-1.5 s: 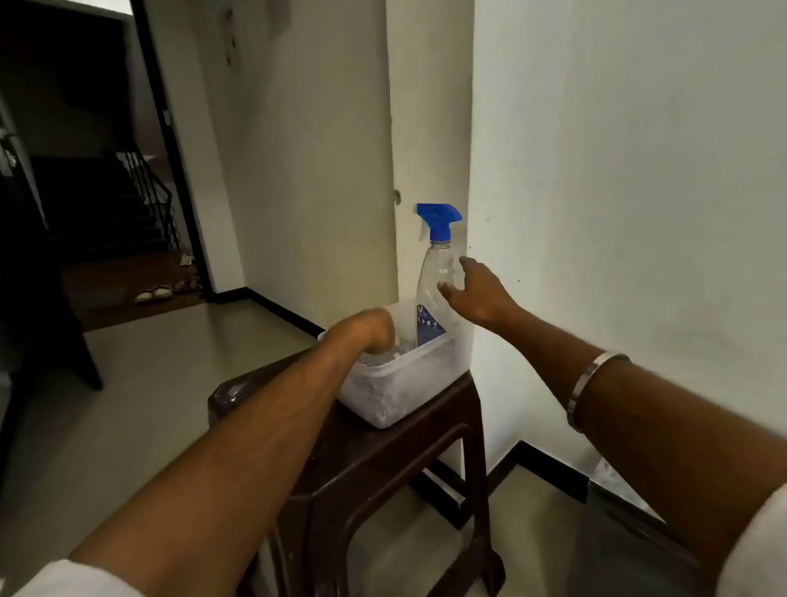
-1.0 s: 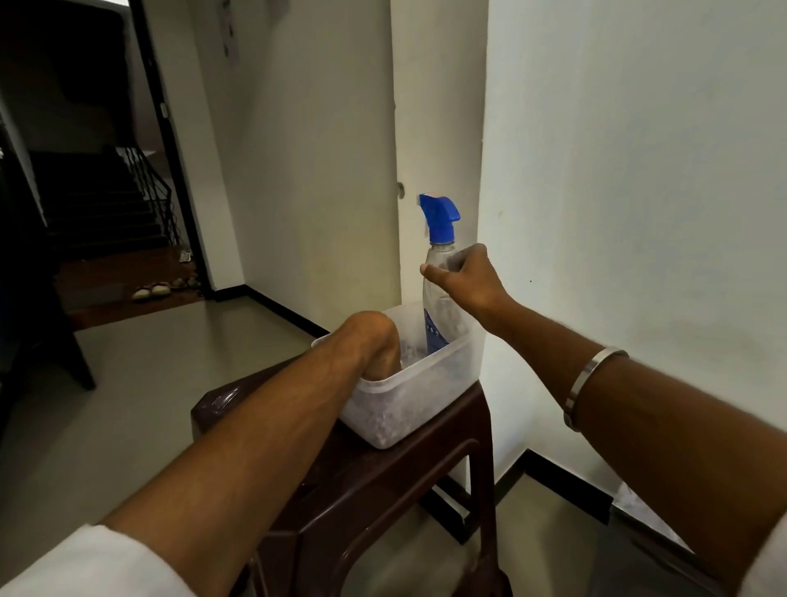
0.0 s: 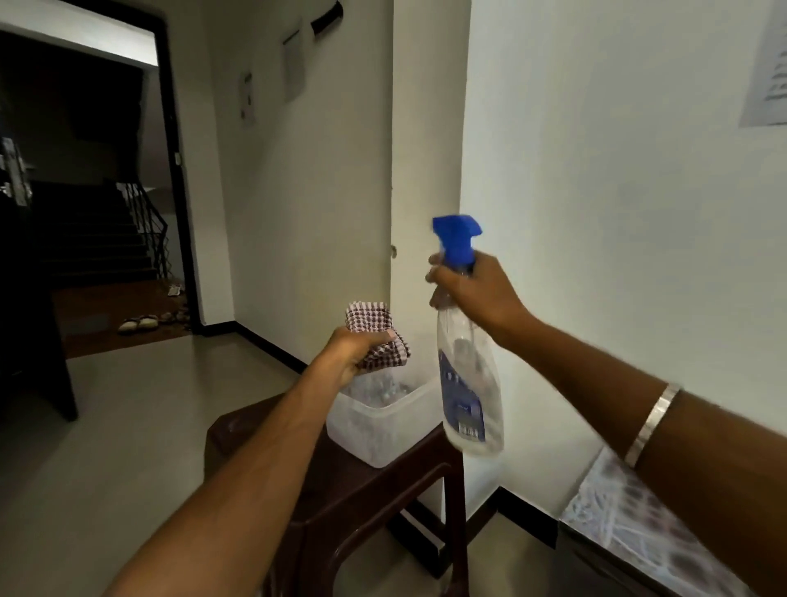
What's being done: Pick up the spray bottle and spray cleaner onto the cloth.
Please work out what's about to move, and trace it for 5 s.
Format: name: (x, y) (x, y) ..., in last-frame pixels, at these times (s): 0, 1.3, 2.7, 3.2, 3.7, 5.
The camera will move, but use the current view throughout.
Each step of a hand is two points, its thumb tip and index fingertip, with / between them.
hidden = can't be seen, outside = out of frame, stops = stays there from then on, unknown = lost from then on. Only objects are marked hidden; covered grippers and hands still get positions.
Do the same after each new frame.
clear spray bottle with blue trigger: (465, 341) (509, 461) (515, 493) (508, 506) (527, 511) (496, 447)
maroon and white checkered cloth: (376, 335) (427, 348) (421, 349) stops
left hand: (396, 340)/(385, 335) (447, 357)/(422, 336) (400, 337)/(424, 336) stops
right hand: (434, 272)/(432, 268) (461, 366)/(466, 376) (457, 397)/(465, 407) (446, 407)/(457, 418) (465, 404)/(475, 415) (443, 350)/(454, 362)

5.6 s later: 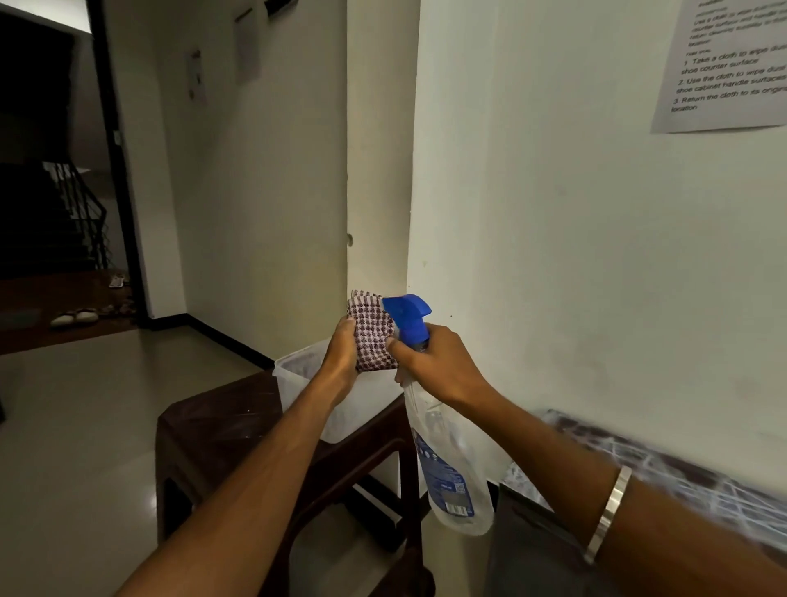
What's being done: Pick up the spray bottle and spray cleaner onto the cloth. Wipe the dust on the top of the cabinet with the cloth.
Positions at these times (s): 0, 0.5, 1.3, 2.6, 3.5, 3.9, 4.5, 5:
clear spray bottle with blue trigger: (439, 422) (446, 451) (434, 374) (359, 302) (369, 321) stops
maroon and white checkered cloth: (371, 331) (370, 328) (343, 313) (319, 328) (326, 322) (355, 311) (502, 342) (649, 407)
left hand: (352, 320)/(372, 319) (347, 317)/(371, 317) (315, 304)/(338, 301) (323, 331)/(309, 313) (331, 324)/(314, 305) (362, 312)/(344, 290) (515, 344)/(505, 324) (641, 424)/(594, 374)
right hand: (388, 338)/(396, 350) (389, 370)/(399, 380) (380, 312)/(387, 321) (345, 250)/(357, 247) (364, 314)/(382, 296) (379, 297)/(384, 296) (503, 334)/(506, 327) (652, 408)/(665, 393)

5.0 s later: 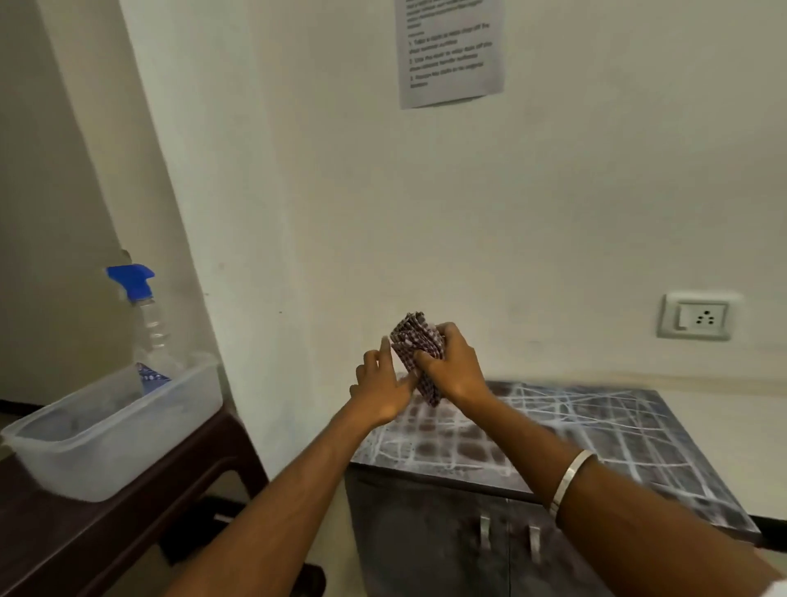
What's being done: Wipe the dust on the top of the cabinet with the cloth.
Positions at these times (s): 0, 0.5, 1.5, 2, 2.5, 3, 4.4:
maroon and white checkered cloth: (418, 351) (520, 379) (623, 386) (633, 390) (620, 393) (617, 399) (634, 414)
left hand: (418, 366)/(384, 334) (516, 413)/(496, 373) (581, 415)/(573, 390) (582, 419)/(572, 395) (582, 420)/(571, 396) (587, 425)/(576, 402) (580, 435)/(568, 408)
right hand: (420, 351)/(428, 334) (521, 384)/(523, 363) (619, 392)/(624, 379) (632, 393)/(641, 381) (615, 394)/(624, 379) (612, 404)/(619, 385) (632, 422)/(639, 400)

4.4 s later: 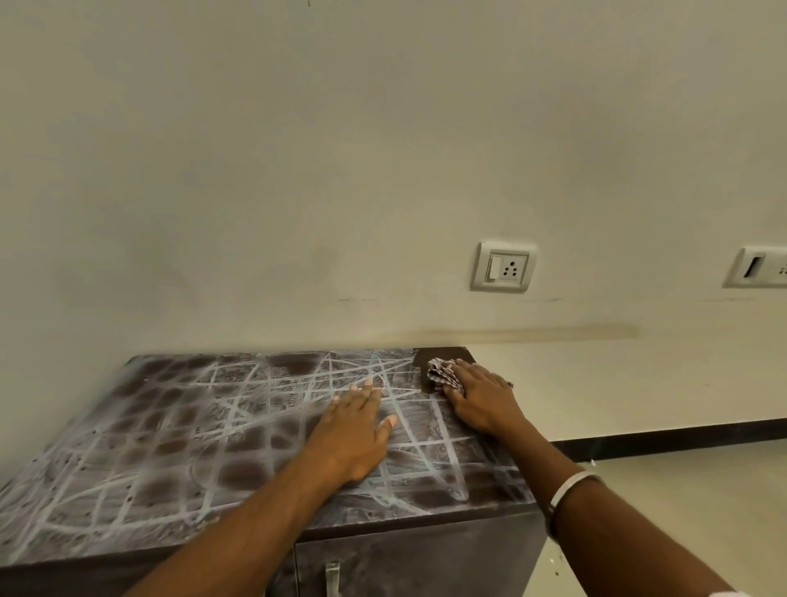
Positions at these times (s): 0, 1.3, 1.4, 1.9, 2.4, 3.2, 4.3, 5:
maroon and white checkered cloth: (446, 375) (454, 389) (449, 389) (441, 401) (451, 410) (458, 432) (481, 450) (483, 476)
left hand: (393, 416)/(380, 381) (392, 435)/(379, 398) (394, 434)/(380, 397) (399, 438)/(384, 400) (401, 448)/(384, 408) (404, 459)/(386, 416) (402, 482)/(382, 433) (405, 495)/(382, 445)
right hand: (445, 386)/(451, 359) (454, 400)/(458, 370) (449, 401)/(453, 370) (441, 413)/(445, 380) (453, 423)/(455, 389) (461, 448)/(460, 409) (484, 463)/(485, 420) (488, 497)/(481, 445)

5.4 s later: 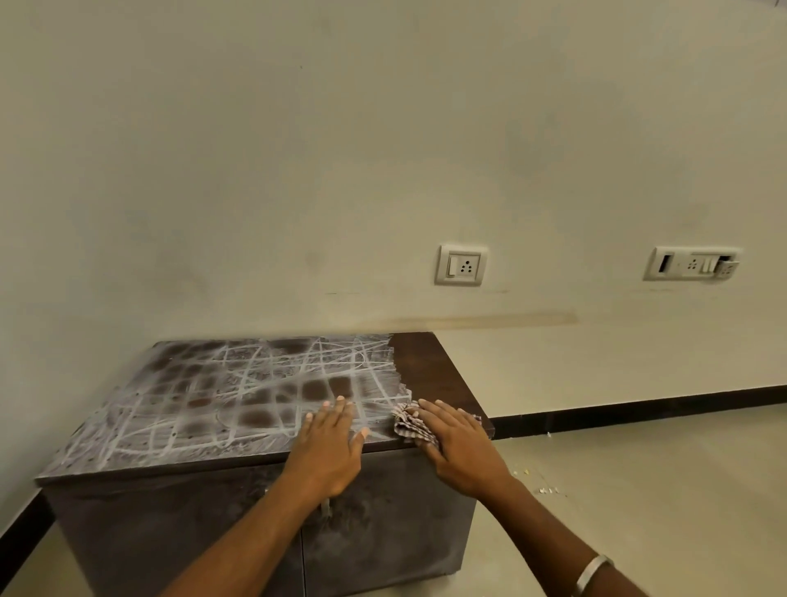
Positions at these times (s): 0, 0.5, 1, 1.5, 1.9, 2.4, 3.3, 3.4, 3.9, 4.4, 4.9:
maroon and white checkered cloth: (416, 421) (399, 419) (384, 412) (374, 410) (379, 405) (374, 404) (377, 398) (383, 393) (385, 382) (375, 377) (372, 376)
left hand: (363, 427)/(349, 396) (341, 426)/(328, 397) (326, 416)/(313, 390) (318, 408)/(306, 384) (317, 402)/(304, 379) (313, 387)/(300, 368) (319, 381)/(307, 363) (322, 381)/(310, 362) (326, 378)/(317, 356) (322, 375)/(313, 355) (320, 376)/(310, 357)
right hand: (418, 436)/(413, 401) (402, 430)/(399, 397) (387, 422)/(385, 391) (375, 423)/(372, 391) (380, 414)/(378, 384) (378, 415)/(372, 384) (380, 408)/(374, 379) (388, 404)/(384, 375) (384, 389)/(382, 364) (376, 386)/(373, 361) (373, 384)/(370, 359)

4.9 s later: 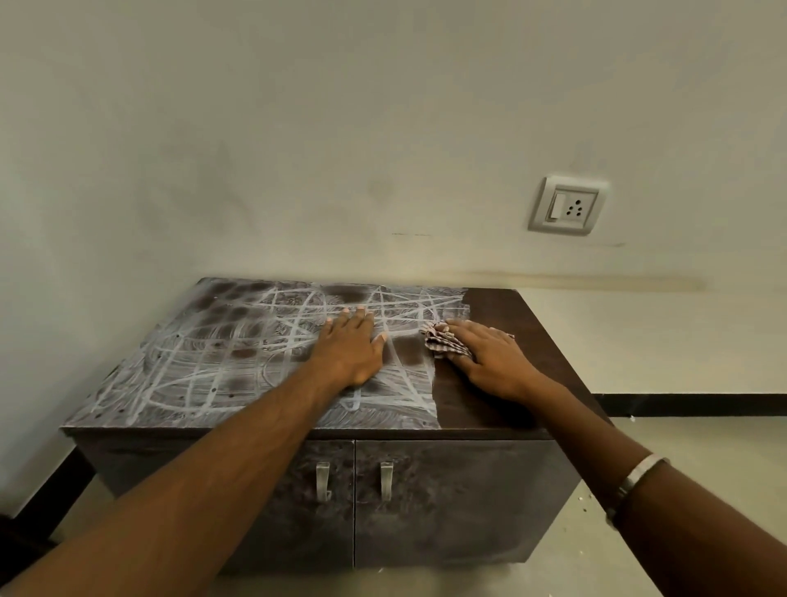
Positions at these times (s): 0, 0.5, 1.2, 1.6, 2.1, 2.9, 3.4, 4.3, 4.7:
maroon and white checkered cloth: (446, 340) (452, 334) (446, 322) (445, 318) (445, 318) (439, 308) (445, 306) (448, 296) (438, 293)
left hand: (384, 335)/(371, 309) (387, 333)/(376, 307) (395, 332)/(383, 306) (393, 332)/(381, 306) (394, 327)/(383, 303) (391, 326)/(380, 302) (389, 322)/(379, 300) (380, 316)/(370, 295) (374, 320)/(366, 297)
right hand: (448, 350)/(443, 319) (457, 343)/(452, 314) (447, 331)/(445, 303) (446, 327)/(445, 301) (448, 327)/(446, 301) (439, 316)/(439, 291) (447, 314)/(446, 289) (451, 304)/(450, 283) (441, 301)/(440, 280)

